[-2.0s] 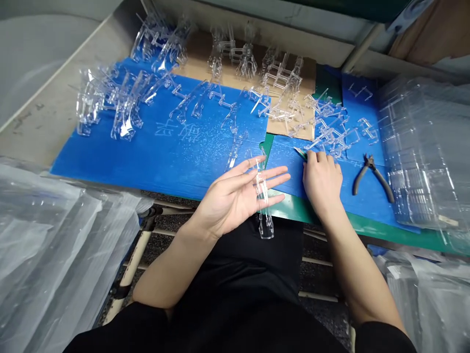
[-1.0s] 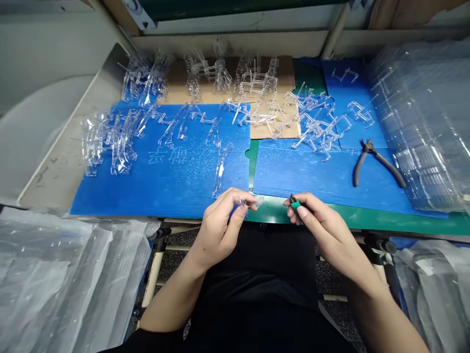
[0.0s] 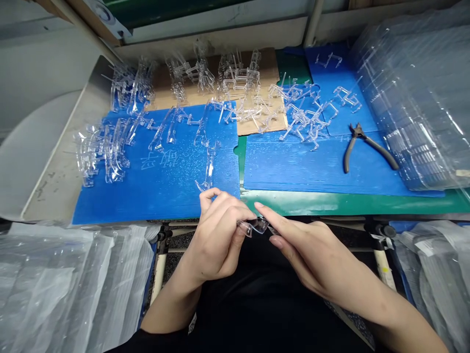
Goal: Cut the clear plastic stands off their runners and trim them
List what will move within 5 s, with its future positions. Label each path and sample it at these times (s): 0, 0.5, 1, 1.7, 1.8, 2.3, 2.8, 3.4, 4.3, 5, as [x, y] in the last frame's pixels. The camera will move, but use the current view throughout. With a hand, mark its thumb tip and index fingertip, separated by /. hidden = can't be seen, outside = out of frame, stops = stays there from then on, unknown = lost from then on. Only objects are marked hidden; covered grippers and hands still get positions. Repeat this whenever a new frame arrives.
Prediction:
green utility knife: [275, 231] [279, 232] [285, 207] [278, 223] [272, 233] [263, 241] [262, 241] [264, 242] [268, 241] [294, 226]
clear plastic stand: [244, 220] [242, 220] [242, 222] [248, 235] [248, 236] [246, 238] [246, 239] [248, 239] [250, 238] [188, 202]
left hand: [244, 224]/[253, 224] [242, 223]/[250, 225] [242, 224]/[250, 228] [244, 234]/[256, 247] [247, 234]/[257, 249] [242, 235]/[248, 251] [244, 235]/[253, 252] [246, 235]/[252, 254] [248, 236]/[252, 252] [169, 195]/[190, 204]
right hand: [275, 238]/[252, 205] [273, 234]/[259, 193] [276, 213]/[275, 176] [279, 230]/[264, 209] [275, 239]/[259, 227] [270, 246]/[249, 221] [273, 248]/[251, 217] [278, 251]/[254, 215] [284, 253]/[261, 215] [264, 228]/[267, 209]

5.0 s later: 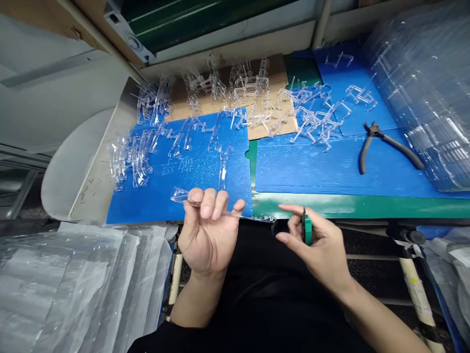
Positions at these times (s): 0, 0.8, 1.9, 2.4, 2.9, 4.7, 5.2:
green utility knife: [307, 228] [299, 228] [285, 241] [286, 237] [299, 215] hidden hidden
clear plastic stand: [206, 204] [246, 216] [239, 221] [237, 219] [246, 227] hidden hidden
left hand: [190, 197]/[207, 206] [257, 221]/[266, 222] [261, 236]/[253, 230] [265, 237]/[252, 231] [269, 246]/[255, 238] unknown
right hand: [277, 229]/[279, 211] [273, 229]/[272, 216] [287, 249]/[273, 236] [288, 240]/[277, 231] [297, 221]/[287, 214] unknown

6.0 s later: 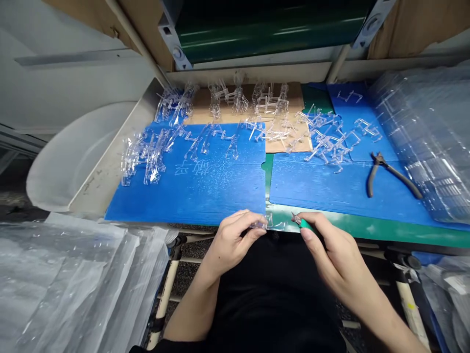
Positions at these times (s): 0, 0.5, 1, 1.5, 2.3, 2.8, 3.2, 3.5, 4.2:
green utility knife: [304, 225] [297, 242] [298, 253] [297, 254] [297, 234] [310, 241] [306, 252] [307, 254] [305, 246]
clear plastic stand: [258, 223] [277, 244] [288, 248] [287, 250] [284, 256] [276, 231] [276, 236] stops
left hand: [261, 228]/[264, 226] [263, 241]/[274, 256] [277, 247]/[276, 262] [276, 248]/[274, 262] [275, 256]/[276, 268] [275, 237]/[281, 233] [277, 241]/[282, 237] [278, 242]/[282, 239] [276, 242]/[279, 243]
right hand: [301, 228]/[293, 224] [303, 254]/[284, 230] [308, 264]/[288, 230] [307, 266]/[287, 231] [300, 244]/[287, 217] [311, 248]/[299, 233] [309, 258]/[295, 241] [309, 261]/[295, 248] [308, 249]/[296, 237]

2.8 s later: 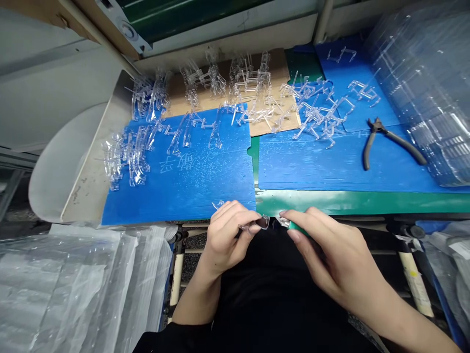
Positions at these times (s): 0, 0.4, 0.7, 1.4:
green utility knife: [292, 226] [287, 237] [288, 239] [288, 230]
left hand: [256, 225]/[262, 220] [257, 229]/[263, 224] [258, 230]/[263, 226] [258, 230]/[262, 230]
right hand: [293, 233]/[280, 218] [290, 243]/[276, 227] [290, 246]/[276, 234] [290, 234]/[278, 223]

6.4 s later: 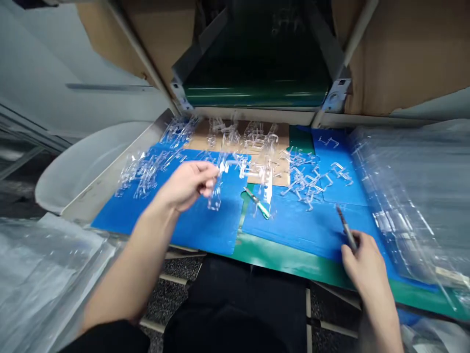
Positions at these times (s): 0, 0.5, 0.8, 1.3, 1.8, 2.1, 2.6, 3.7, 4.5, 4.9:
gray-handled cutting pliers: [348, 232] [215, 274] [209, 262] [217, 260] [219, 256] [219, 256] [221, 255] [257, 272] [231, 261] [223, 268]
clear plastic stand: [217, 182] [188, 224] [198, 228] [205, 230] [209, 229] [209, 230] [209, 231] [209, 199] stops
clear plastic stand: [267, 182] [225, 203] [238, 220] [244, 222] [248, 223] [247, 221] [248, 221] [262, 224] [214, 225] [213, 233]
clear plastic runner: [242, 169] [208, 218] [220, 226] [226, 229] [229, 229] [229, 228] [229, 227] [243, 222] [236, 224] [233, 233]
left hand: [221, 180]/[208, 189] [190, 227]/[191, 237] [198, 232]/[198, 242] [204, 233]/[202, 245] [207, 233]/[205, 245] [208, 232]/[204, 245] [210, 230]/[204, 245] [261, 216]/[263, 218] [223, 217]/[209, 223] [217, 227]/[206, 235]
right hand: [343, 241]/[343, 233] [213, 292]/[217, 291] [209, 281]/[212, 279] [216, 280]/[218, 274] [217, 277]/[216, 279] [217, 280]/[217, 283] [221, 279]/[221, 281] [248, 290]/[252, 303] [225, 281]/[229, 289] [218, 288]/[220, 291]

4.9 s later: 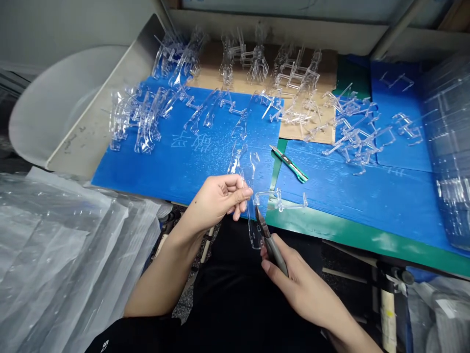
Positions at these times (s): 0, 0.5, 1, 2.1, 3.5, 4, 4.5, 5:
green utility knife: [289, 165] [289, 165] [289, 165] [289, 165] [314, 220] [311, 237] [308, 244] [319, 230]
gray-handled cutting pliers: [269, 240] [271, 239] [276, 237] hidden [436, 193] stops
clear plastic stand: [253, 200] [256, 201] [262, 202] [325, 105] [261, 213] [270, 223] [273, 228] [279, 238]
clear plastic runner: [281, 201] [283, 204] [290, 206] [340, 119] hidden hidden hidden hidden
left hand: [259, 194]/[243, 202] [262, 195]/[246, 202] [269, 198]/[254, 204] [330, 118]/[316, 120] [262, 213]/[274, 214] [272, 225]/[282, 226] [275, 229]/[284, 231] [280, 239]/[290, 243]
right hand: [261, 259]/[261, 260] [263, 259]/[264, 261] [270, 258]/[270, 262] unknown

